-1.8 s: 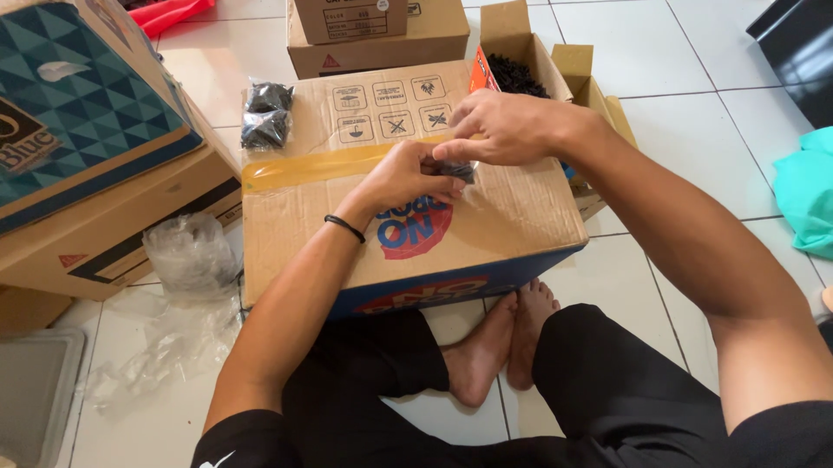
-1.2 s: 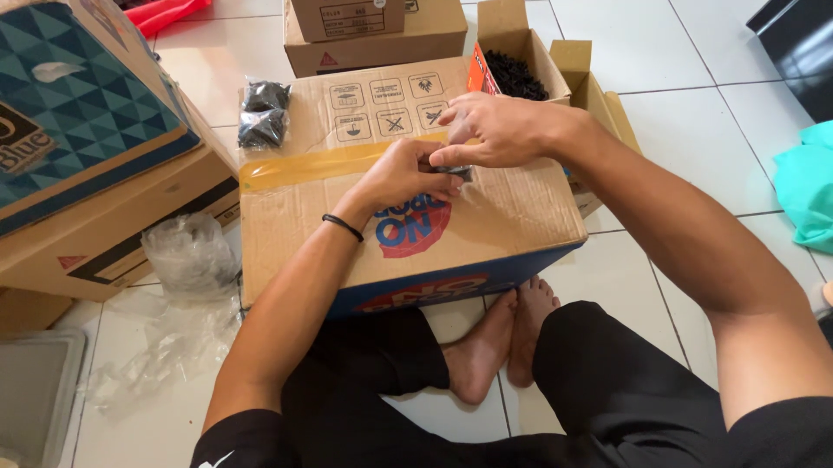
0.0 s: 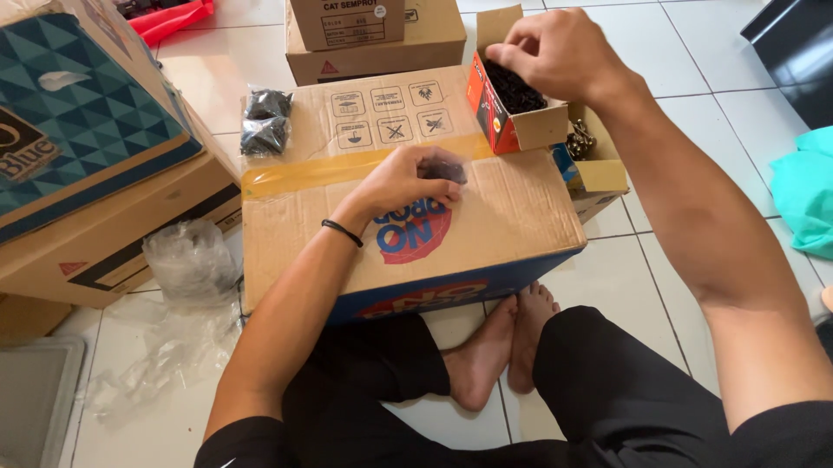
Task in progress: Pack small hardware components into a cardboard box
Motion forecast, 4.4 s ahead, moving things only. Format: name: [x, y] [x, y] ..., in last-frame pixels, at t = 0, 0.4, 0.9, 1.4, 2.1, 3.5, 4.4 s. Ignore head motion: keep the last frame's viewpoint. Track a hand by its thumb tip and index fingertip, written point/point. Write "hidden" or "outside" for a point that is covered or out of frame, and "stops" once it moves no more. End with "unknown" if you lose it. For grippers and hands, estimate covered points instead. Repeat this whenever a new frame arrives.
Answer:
right hand: [491, 55]/[507, 63] [518, 64]/[513, 56] [506, 85]/[499, 80] [507, 87]/[502, 76] [502, 90]/[500, 87] [521, 75]/[520, 82] [462, 146]/[468, 154]

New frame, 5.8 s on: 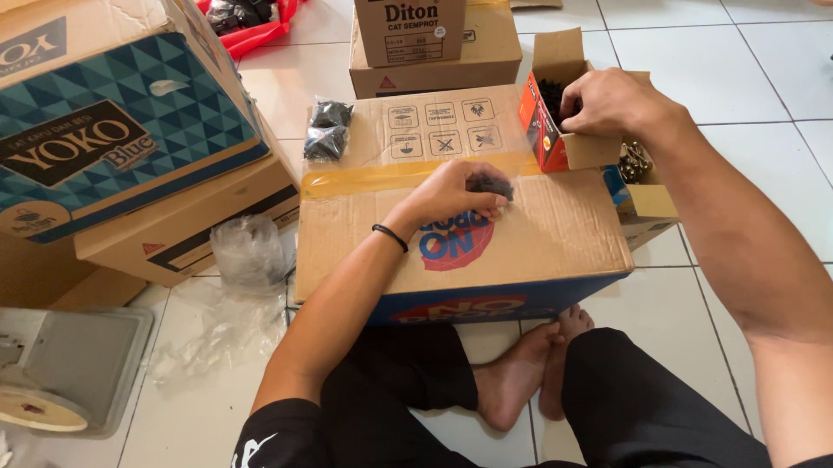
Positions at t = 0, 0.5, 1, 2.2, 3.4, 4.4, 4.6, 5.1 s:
pinch of black screws: hidden hidden hidden [510, 121] [516, 105] hidden hidden hidden
left hand: [503, 202]/[508, 190] [504, 201]/[508, 191] [503, 201]/[507, 190] [506, 200]/[509, 190] [503, 200]/[507, 190] [504, 197]/[503, 195] [506, 192]/[505, 186] [500, 189]/[496, 170]
right hand: [570, 124]/[567, 125] [570, 123]/[565, 128] [570, 122]/[573, 129] [519, 124]/[522, 125] [525, 105]/[523, 114] [511, 157]/[502, 162] [512, 153]/[503, 158] [517, 143]/[509, 148]

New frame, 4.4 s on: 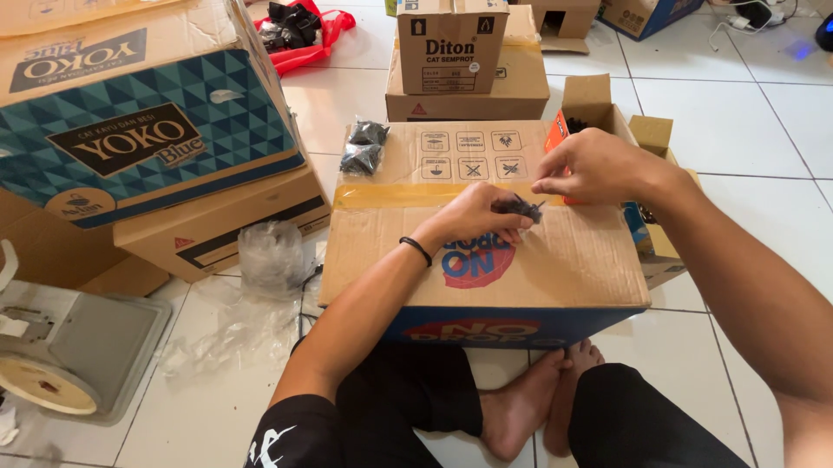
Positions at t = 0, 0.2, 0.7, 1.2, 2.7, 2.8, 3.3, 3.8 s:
left hand: [530, 225]/[529, 223] [533, 221]/[531, 215] [525, 217]/[523, 199] [530, 217]/[529, 201] [528, 218]/[531, 208] [526, 219]/[532, 208] [527, 216]/[532, 206] [518, 203]/[529, 206]
right hand: [540, 188]/[530, 192] [542, 185]/[532, 188] [547, 175]/[539, 179] [538, 177]/[533, 176] [588, 146]/[585, 134] [587, 146]/[584, 133] [588, 146]/[587, 144] [588, 146]/[585, 139]

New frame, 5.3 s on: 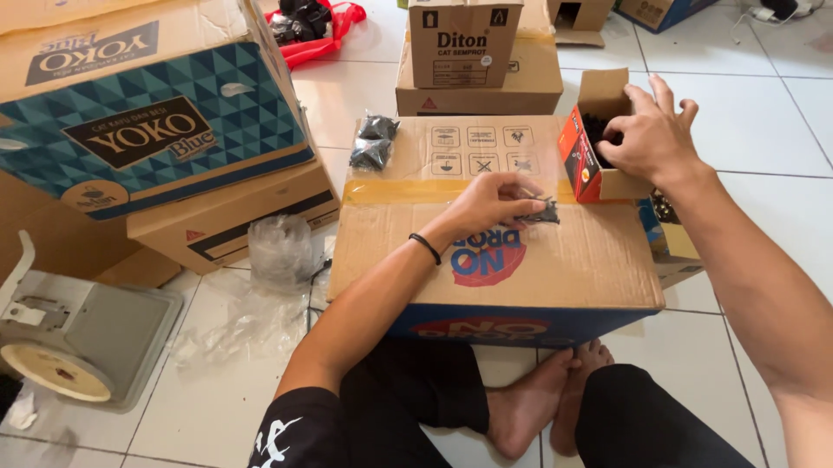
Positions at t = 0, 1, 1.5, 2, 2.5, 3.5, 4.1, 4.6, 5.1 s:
clear plastic bag of black screws: [540, 209] [545, 217] [532, 211] [536, 209] [540, 214] [526, 200] stops
left hand: [542, 208]/[543, 199] [540, 213]/[543, 206] [525, 202]/[534, 195] [536, 211]/[542, 193] [539, 207]/[543, 200] [536, 221]/[537, 203] stops

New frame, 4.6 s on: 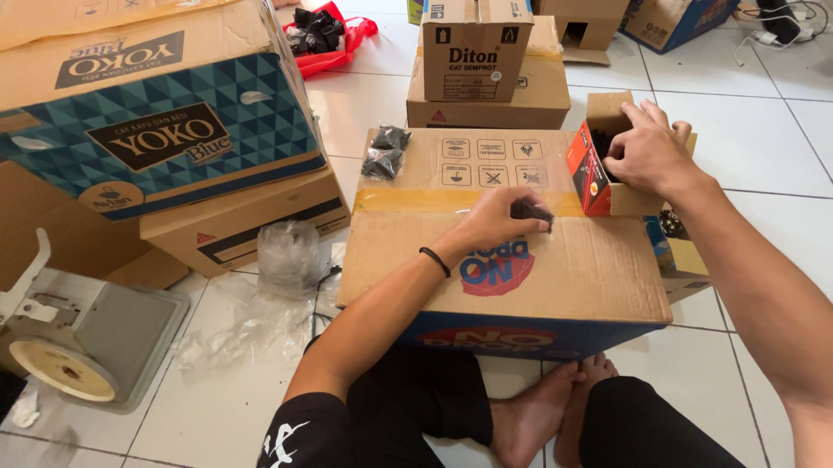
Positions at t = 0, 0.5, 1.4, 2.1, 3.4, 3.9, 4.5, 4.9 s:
left hand: [547, 227]/[545, 216] [543, 228]/[544, 205] [547, 237]/[545, 216] [530, 233]/[549, 198] [542, 239]/[558, 175] stops
right hand: [607, 161]/[608, 169] [604, 163]/[609, 172] [605, 165]/[616, 166] [632, 165]/[623, 173] [629, 153]/[633, 172] [627, 80]/outside [611, 159]/[615, 162] [622, 154]/[610, 162]

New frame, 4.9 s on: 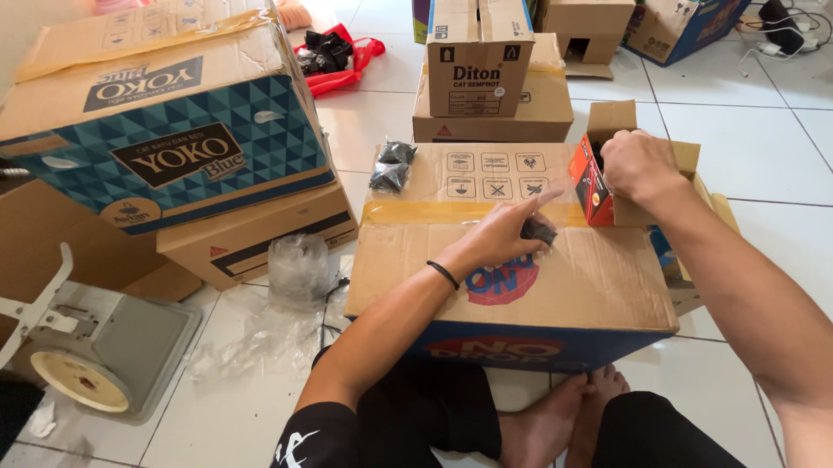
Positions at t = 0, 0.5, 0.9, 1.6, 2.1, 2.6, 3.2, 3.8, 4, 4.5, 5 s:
left hand: [540, 248]/[562, 189] [544, 253]/[562, 189] [542, 251]/[563, 192] [548, 255]/[552, 204] [545, 244]/[539, 218] stops

